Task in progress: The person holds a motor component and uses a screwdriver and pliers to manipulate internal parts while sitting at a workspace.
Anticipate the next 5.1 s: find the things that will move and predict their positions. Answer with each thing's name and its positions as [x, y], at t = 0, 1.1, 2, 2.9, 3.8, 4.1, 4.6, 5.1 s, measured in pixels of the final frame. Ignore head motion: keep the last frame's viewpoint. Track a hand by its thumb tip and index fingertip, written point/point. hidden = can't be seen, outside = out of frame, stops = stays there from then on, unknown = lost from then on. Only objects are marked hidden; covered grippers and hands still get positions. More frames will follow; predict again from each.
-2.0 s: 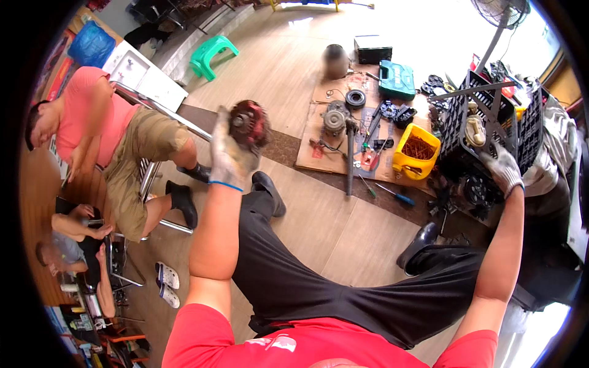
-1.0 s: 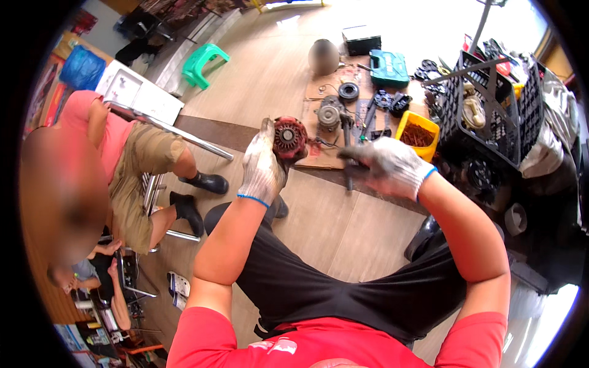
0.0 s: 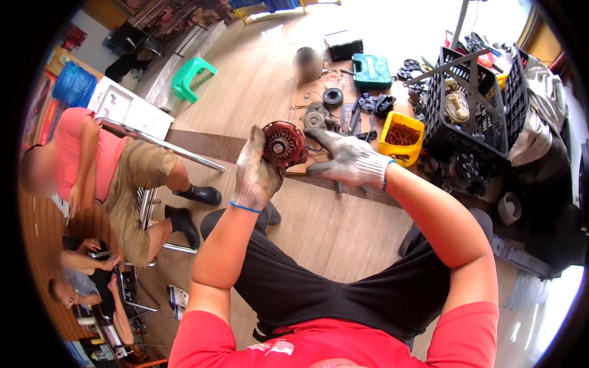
red motor rotor assembly: [283, 145] [264, 139] [201, 133] [242, 134] [305, 166] [277, 145] [225, 131] [261, 139]
left hand: [250, 127]/[275, 126] [229, 124]/[260, 123] [174, 138]/[192, 122] [214, 123]/[237, 118] [285, 138]/[304, 146] [251, 130]/[269, 130] [196, 130]/[226, 117] [226, 124]/[258, 122]
right hand: [310, 169]/[312, 130] [322, 147]/[329, 122] [375, 130]/[376, 127] [498, 173]/[503, 159] [334, 157]/[329, 152] [343, 181]/[342, 171] [363, 162]/[365, 160] [357, 183]/[346, 155]

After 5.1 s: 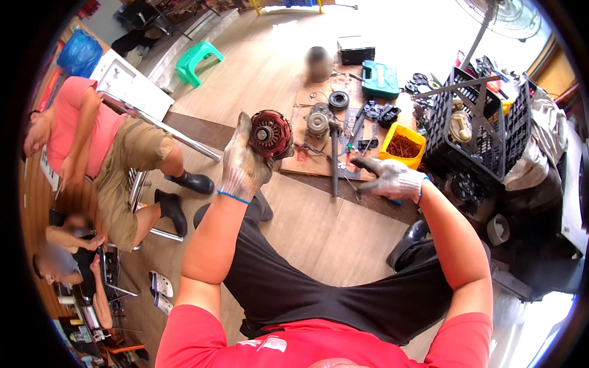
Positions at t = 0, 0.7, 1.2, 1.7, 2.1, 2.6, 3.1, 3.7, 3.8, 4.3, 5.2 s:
red motor rotor assembly: [270, 134] [304, 151] [215, 119] [220, 119] [236, 113] [235, 122] [282, 140] [306, 167] [304, 170] [278, 137] [301, 149]
thin copper wire: hidden hidden hidden [465, 176] [402, 236] [348, 275] [363, 279] [407, 287] [420, 288] [415, 290] [397, 240]
left hand: [236, 114]/[269, 117] [276, 123]/[304, 132] [188, 116]/[212, 103] [202, 108]/[222, 100] [228, 108]/[240, 93] [226, 107]/[249, 106] [264, 114]/[291, 121] [289, 136]/[313, 150] [289, 136]/[310, 150] [253, 120]/[278, 123] [277, 120]/[302, 129]
right hand: [360, 190]/[351, 161] [330, 164]/[326, 163] [376, 157]/[376, 152] [538, 232]/[540, 224] [496, 342]/[499, 340] outside [519, 273]/[524, 261] [327, 181]/[323, 180] [334, 172]/[331, 175] [345, 194]/[349, 195] [329, 174]/[324, 175]

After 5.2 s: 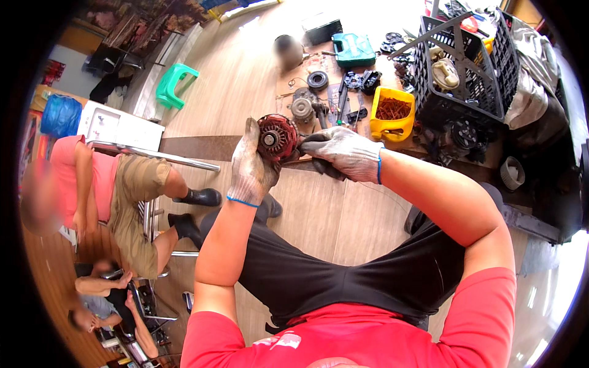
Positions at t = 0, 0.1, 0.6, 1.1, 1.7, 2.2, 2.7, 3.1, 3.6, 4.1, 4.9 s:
red motor rotor assembly: [276, 139] [270, 138] [237, 134] [225, 122] [282, 135] [283, 140] [290, 157] [247, 132] [283, 143] [286, 151] [285, 151]
thin copper wire: [396, 207] [389, 202] [411, 240] [423, 233] [391, 247] hidden hidden hidden hidden hidden hidden
left hand: [244, 120]/[273, 120] [237, 120]/[267, 120] [204, 125]/[232, 117] [218, 112]/[229, 101] [235, 116]/[262, 115] [248, 119]/[285, 118] [271, 131]/[283, 136] [215, 127]/[245, 118] [249, 122]/[282, 124] [255, 126]/[284, 129] [260, 123]/[293, 133]
right hand: [306, 156]/[304, 158] [316, 164]/[307, 157] [357, 195]/[356, 198] [500, 308]/[499, 307] [521, 283]/[528, 276] [305, 148]/[304, 141] [348, 135]/[337, 127] [346, 174]/[347, 173] [322, 151]/[316, 142] [317, 161]/[318, 171] [326, 150]/[324, 154]

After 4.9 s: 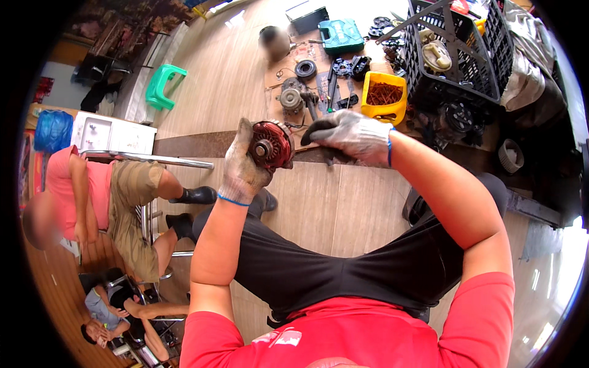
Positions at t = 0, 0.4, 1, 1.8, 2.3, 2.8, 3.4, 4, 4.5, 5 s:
red motor rotor assembly: [271, 145] [258, 133] [251, 132] [273, 133] [239, 126] [255, 133] [276, 142] [274, 143] [295, 153] [294, 151]
thin copper wire: hidden hidden hidden [436, 254] [461, 259] [427, 221] hidden hidden hidden [326, 156]
left hand: [242, 119]/[277, 127] [230, 118]/[246, 118] [215, 121]/[244, 114] [242, 121]/[264, 115] [210, 117]/[239, 109] [230, 120]/[257, 115] [260, 119]/[281, 125] [258, 126]/[281, 129] [269, 124]/[293, 131] [273, 132]/[284, 133]
right hand: [312, 141]/[310, 146] [329, 155]/[332, 151] [320, 128]/[306, 127] [292, 155]/[286, 157] [405, 211]/[398, 205] [501, 298]/[502, 296] [538, 241]/[548, 227] [306, 191]/[290, 171] [329, 158]/[328, 162] [341, 168]/[342, 171]

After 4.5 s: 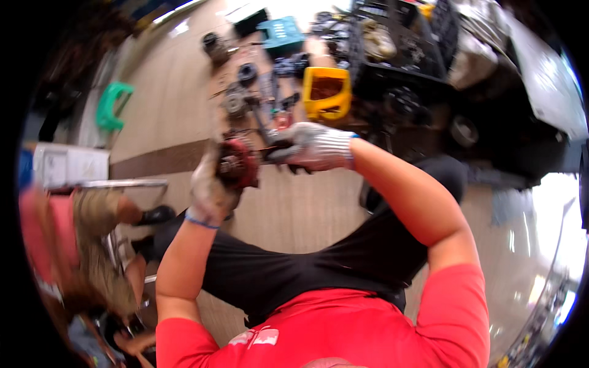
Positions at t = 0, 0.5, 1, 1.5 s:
red motor rotor assembly: [237, 163] [237, 161] [204, 157] [203, 152]
thin copper wire: hidden [266, 161] [273, 148] hidden
left hand: [208, 139]/[233, 142] [214, 146]/[226, 145] [172, 142]/[204, 139] [182, 139]/[193, 142]
right hand: [270, 162]/[270, 166] [281, 171]/[285, 173] [296, 149]/[298, 146] [319, 114]/[320, 109]

